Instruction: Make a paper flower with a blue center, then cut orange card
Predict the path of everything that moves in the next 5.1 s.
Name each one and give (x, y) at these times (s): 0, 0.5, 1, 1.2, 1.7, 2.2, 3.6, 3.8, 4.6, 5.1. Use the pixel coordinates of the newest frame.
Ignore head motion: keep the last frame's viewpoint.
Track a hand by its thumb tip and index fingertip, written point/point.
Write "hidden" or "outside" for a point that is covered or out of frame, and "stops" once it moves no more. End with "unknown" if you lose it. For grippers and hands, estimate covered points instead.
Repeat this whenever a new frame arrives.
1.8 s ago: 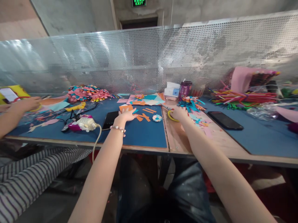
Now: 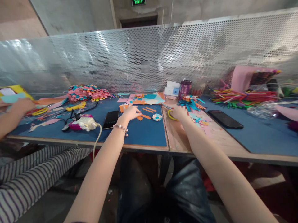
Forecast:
bunch of orange paper strips: (143, 117) (142, 117) (142, 117) (142, 117) (137, 117) (134, 117) (134, 140) (137, 147) (144, 103) (143, 105)
left hand: (142, 114)/(141, 114) (140, 112)/(139, 112) (138, 113)/(137, 111) (138, 113)/(137, 111) (137, 114)/(137, 112) (131, 108)/(133, 108) (133, 111)/(134, 113) unknown
right hand: (170, 111)/(174, 110) (171, 111)/(176, 109) (170, 110)/(177, 111) (171, 107)/(174, 109) (138, 118)/(140, 113) (137, 117)/(137, 115) (141, 148)/(139, 139) (148, 148)/(142, 145) (144, 102)/(142, 104) (145, 107)/(143, 109)

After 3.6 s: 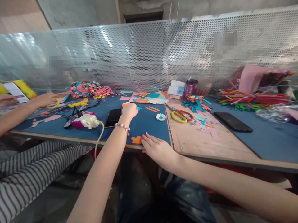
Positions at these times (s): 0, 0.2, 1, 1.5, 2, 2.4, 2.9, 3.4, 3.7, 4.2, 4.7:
bunch of orange paper strips: (137, 140) (140, 147) (147, 102) (146, 103) (146, 106) (146, 107) (145, 107) (139, 105) (137, 104) (139, 104) (144, 106)
pair of orange paper strips: (153, 109) (153, 109) hidden hidden hidden hidden hidden (148, 108) (144, 114) (149, 143) (154, 109)
right hand: (144, 148)/(142, 139) (152, 149)/(146, 146) (148, 101)/(145, 103) (148, 106)/(146, 108) (148, 108)/(146, 108) (149, 109)/(146, 110) (147, 110)/(144, 111) (148, 113)/(150, 110) (144, 123)/(146, 120) (160, 147)/(155, 139) (155, 110)/(153, 110)

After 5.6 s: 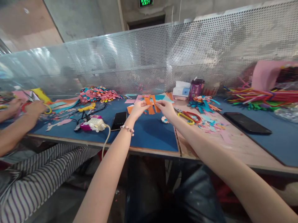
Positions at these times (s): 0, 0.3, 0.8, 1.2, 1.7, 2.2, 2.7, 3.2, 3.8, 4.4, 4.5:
bunch of orange paper strips: (149, 106) (151, 107) (151, 107) (150, 107) (151, 108) (153, 109) stops
left hand: (152, 106)/(151, 104) (154, 106)/(153, 104) (154, 107)/(153, 105) (154, 107)/(153, 105) (155, 108)/(152, 107) (157, 109)/(154, 108) (157, 111)/(156, 110) stops
right hand: (155, 103)/(153, 104) (154, 106)/(153, 107) (154, 108)/(153, 108) (156, 106)/(156, 107) (155, 107)/(155, 108) (155, 109)/(154, 109) (157, 110)/(154, 111) (157, 110)/(153, 110) (153, 110)/(153, 110) stops

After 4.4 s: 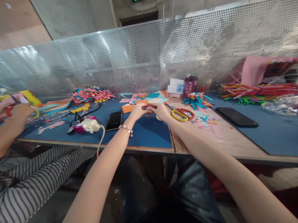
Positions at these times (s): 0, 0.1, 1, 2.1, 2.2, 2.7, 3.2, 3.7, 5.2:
bunch of orange paper strips: (148, 109) (148, 109) (151, 109) (150, 107) (150, 107) (149, 109) (149, 109) (151, 111) (152, 116)
left hand: (153, 111)/(151, 110) (152, 111)/(151, 109) (151, 111)/(152, 107) (150, 109)/(149, 109) (150, 109)/(149, 109) (150, 111)/(149, 111) (150, 108)/(149, 109) (153, 108)/(154, 109) (156, 114)/(155, 116)
right hand: (148, 108)/(147, 107) (148, 108)/(147, 107) (150, 103)/(152, 110) (149, 112)/(151, 113) (148, 112)/(151, 114) (149, 114)/(150, 115) (149, 113)/(151, 114) (150, 104)/(151, 106) (155, 110)/(157, 112)

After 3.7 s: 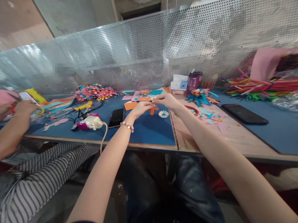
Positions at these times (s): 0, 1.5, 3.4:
bunch of orange paper strips: (153, 108) (154, 113) (145, 113)
left hand: (155, 105)/(157, 106) (159, 111)/(158, 113) (131, 103)/(129, 98)
right hand: (153, 100)/(154, 103) (158, 106)/(159, 109) (161, 112)/(163, 115)

